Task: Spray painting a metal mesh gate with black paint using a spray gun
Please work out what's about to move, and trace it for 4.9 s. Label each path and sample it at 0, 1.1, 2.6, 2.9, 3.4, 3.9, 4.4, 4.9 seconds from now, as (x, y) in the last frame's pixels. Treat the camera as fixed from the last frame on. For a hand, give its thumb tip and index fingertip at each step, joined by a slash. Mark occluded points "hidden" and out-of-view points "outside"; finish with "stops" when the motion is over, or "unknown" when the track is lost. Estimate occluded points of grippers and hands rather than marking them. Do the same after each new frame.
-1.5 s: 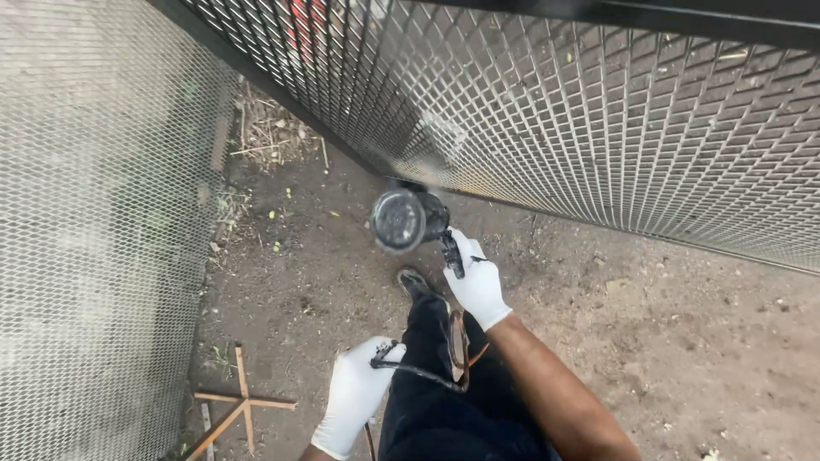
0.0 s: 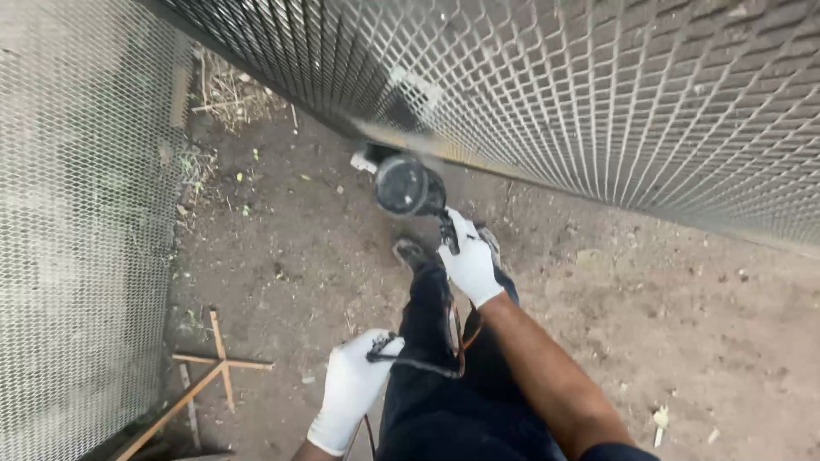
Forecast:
black paint spray gun: (420, 192) (354, 276) (444, 211) (427, 226) (364, 272) (432, 283) (460, 239) (468, 231)
paint-stained orange air hose: (457, 352) (467, 382) (496, 389) (497, 413) (496, 424) (510, 425) (517, 415) (522, 410)
left hand: (398, 343)/(397, 345) (389, 378)/(394, 375) (435, 377)/(433, 370) (418, 387)/(420, 380) (401, 411)/(406, 402) (420, 412)/(424, 402) (440, 403)/(441, 394) (453, 400)/(452, 389)
right hand: (447, 245)/(447, 208) (407, 274)/(406, 227) (471, 268)/(478, 228) (468, 280)/(476, 234) (447, 297)/(458, 248) (492, 310)/(497, 270) (483, 293)/(498, 250) (487, 285)/(501, 247)

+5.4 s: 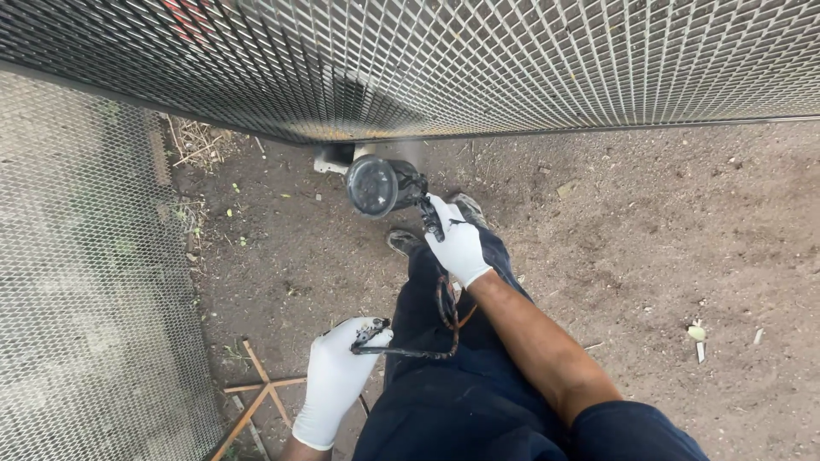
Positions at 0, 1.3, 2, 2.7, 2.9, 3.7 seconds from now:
black paint spray gun: (397, 188) (471, 189) (339, 157) (441, 128) (451, 137) (520, 130)
paint-stained orange air hose: (455, 330) outside (373, 436) (417, 387) (411, 387) (476, 400)
left hand: (383, 335)/(383, 328) (333, 407)/(332, 395) (314, 442)/(318, 441) (391, 411)/(383, 432) (390, 409)/(388, 428) (406, 420)/(410, 434)
right hand: (429, 234)/(430, 196) (476, 270)/(480, 261) (365, 249)/(353, 234) (455, 189)/(453, 170) (466, 194)/(461, 177) (481, 231)/(465, 221)

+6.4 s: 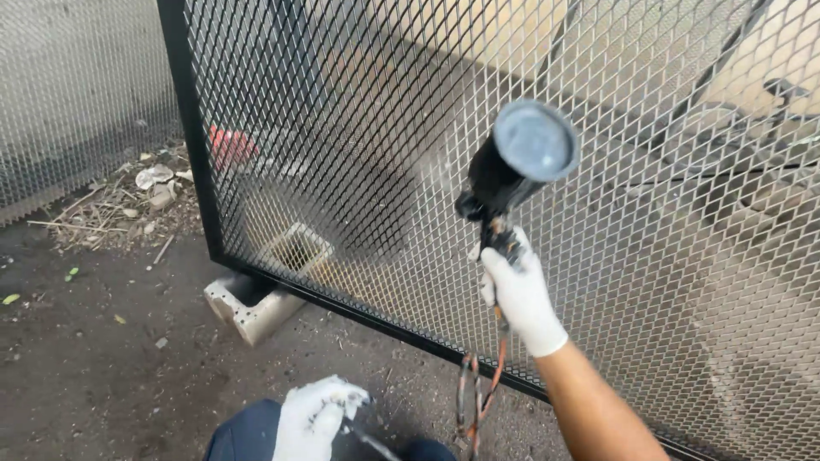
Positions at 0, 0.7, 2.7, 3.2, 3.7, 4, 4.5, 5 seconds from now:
black paint spray gun: (500, 186) (471, 245) (503, 215) (665, 26) (698, 51) (537, 229) (467, 338) (446, 373)
paint-stained orange air hose: (474, 410) hidden hidden hidden (528, 362) (477, 430) (439, 457) (431, 454)
right hand: (483, 251)/(484, 250) (466, 308)/(467, 290) (489, 284)/(489, 271) (605, 121)/(597, 124) (646, 124)/(634, 115) (513, 291)/(518, 278) (453, 373)/(456, 381) (439, 409)/(442, 408)

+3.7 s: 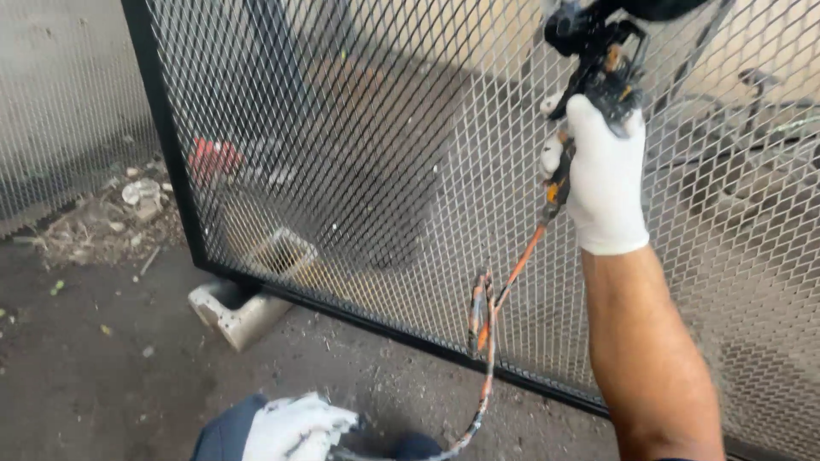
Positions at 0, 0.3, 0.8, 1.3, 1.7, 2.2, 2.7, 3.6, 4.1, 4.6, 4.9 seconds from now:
black paint spray gun: (605, 32) (496, 212) (447, 327) (432, 365) (424, 376) (417, 381) (381, 373) (352, 355) (328, 322) (292, 297) (311, 319)
paint-stained orange air hose: (487, 336) (442, 403) (411, 434) (407, 435) (403, 421) (387, 401) (397, 422) (375, 428) (367, 421) (346, 419) (349, 416)
left hand: (327, 423)/(353, 418) (317, 418)/(341, 412) (365, 415)/(371, 415) (369, 404)/(372, 406) (362, 400)/(367, 402) (357, 411)/(363, 407) (335, 400)/(343, 404) (306, 378)/(313, 388) (299, 377)/(309, 386) (279, 376)/(296, 386) (276, 377)/(295, 389)
right hand: (569, 102)/(559, 95) (477, 272)/(481, 260) (435, 362)/(438, 369) (425, 399)/(429, 398) (424, 409)/(428, 412) (411, 403)/(416, 388) (397, 399)/(399, 370) (379, 389)/(375, 355) (358, 358)/(357, 320) (326, 311)/(329, 280) (340, 357)/(341, 319)

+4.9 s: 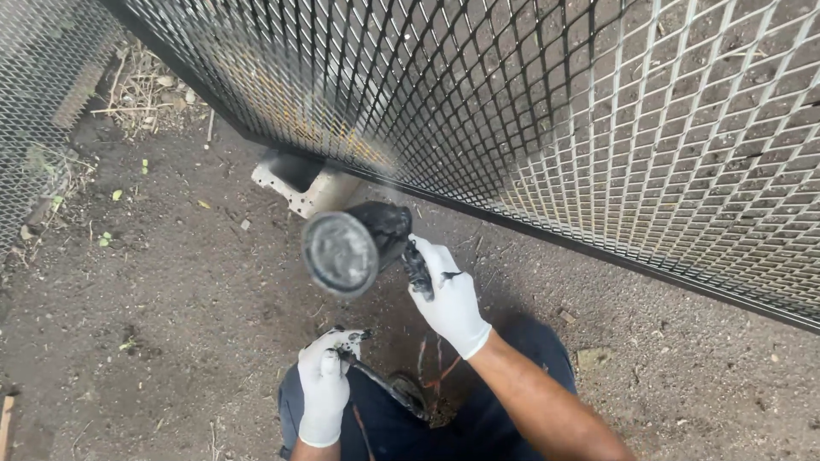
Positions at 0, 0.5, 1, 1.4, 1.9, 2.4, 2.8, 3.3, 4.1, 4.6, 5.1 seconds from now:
black paint spray gun: (372, 241) (354, 217) (221, 200) (316, 212) (333, 208) (184, 161) (267, 189) (317, 204) (152, 149) (286, 194) (288, 144)
paint-stained orange air hose: (432, 388) (428, 394) (412, 371) (406, 383) (407, 397) (397, 349) (392, 366) (391, 393) (344, 320) (323, 359) (305, 358)
left hand: (329, 352)/(363, 339) (327, 356)/(360, 337) (303, 360)/(348, 342) (298, 366)/(343, 344) (299, 366)/(345, 343) (289, 370)/(334, 346) (284, 368)/(331, 368) (280, 369)/(330, 355) (218, 362)/(269, 330) (229, 339)/(280, 300) (276, 306)/(279, 305)
right hand: (418, 285)/(413, 241) (406, 275)/(402, 229) (312, 220)/(308, 166) (371, 259)/(366, 216) (375, 261)/(379, 226) (287, 210)/(269, 149) (325, 235)/(322, 195) (354, 261)/(360, 229) (246, 203)/(231, 143) (324, 238)/(324, 206) (314, 213)/(316, 208)

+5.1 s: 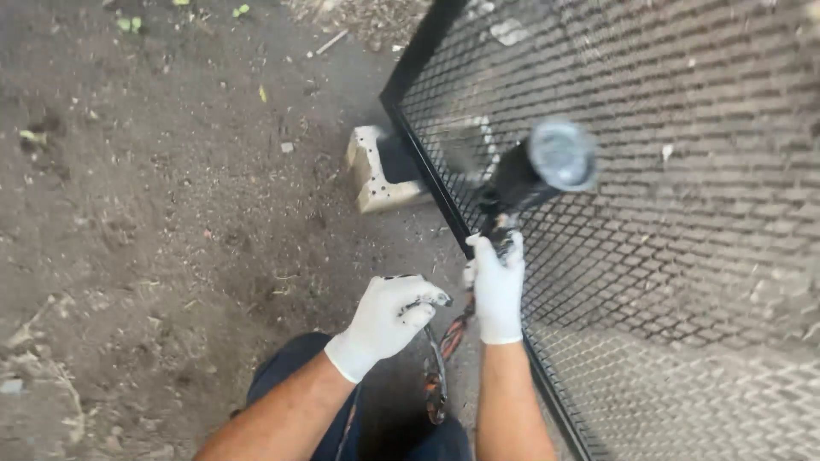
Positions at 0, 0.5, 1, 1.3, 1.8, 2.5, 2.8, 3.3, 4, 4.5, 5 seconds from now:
black paint spray gun: (519, 182) (717, 78) (499, 152) (450, 162) (601, 30) (495, 105) (453, 108) outside hidden outside outside
paint-stained orange air hose: (438, 371) (459, 322) (416, 368) (405, 384) (460, 323) (427, 349) (421, 359) (510, 291) (667, 203) (598, 434) outside
left hand: (438, 304)/(439, 304) (414, 287)/(416, 298) (421, 292)/(415, 294) (422, 287)/(416, 290) (422, 287)/(425, 291) (422, 293)/(415, 299) (422, 292)/(416, 295) (405, 287)/(433, 293) (440, 326)/(468, 306) unknown
right hand: (478, 240)/(484, 238) (584, 139)/(586, 128) (459, 200)/(468, 190) (417, 224)/(431, 215) (522, 125)/(532, 118) (457, 161)/(462, 154) (426, 171)/(431, 172) (616, 13)/(629, 5) unknown

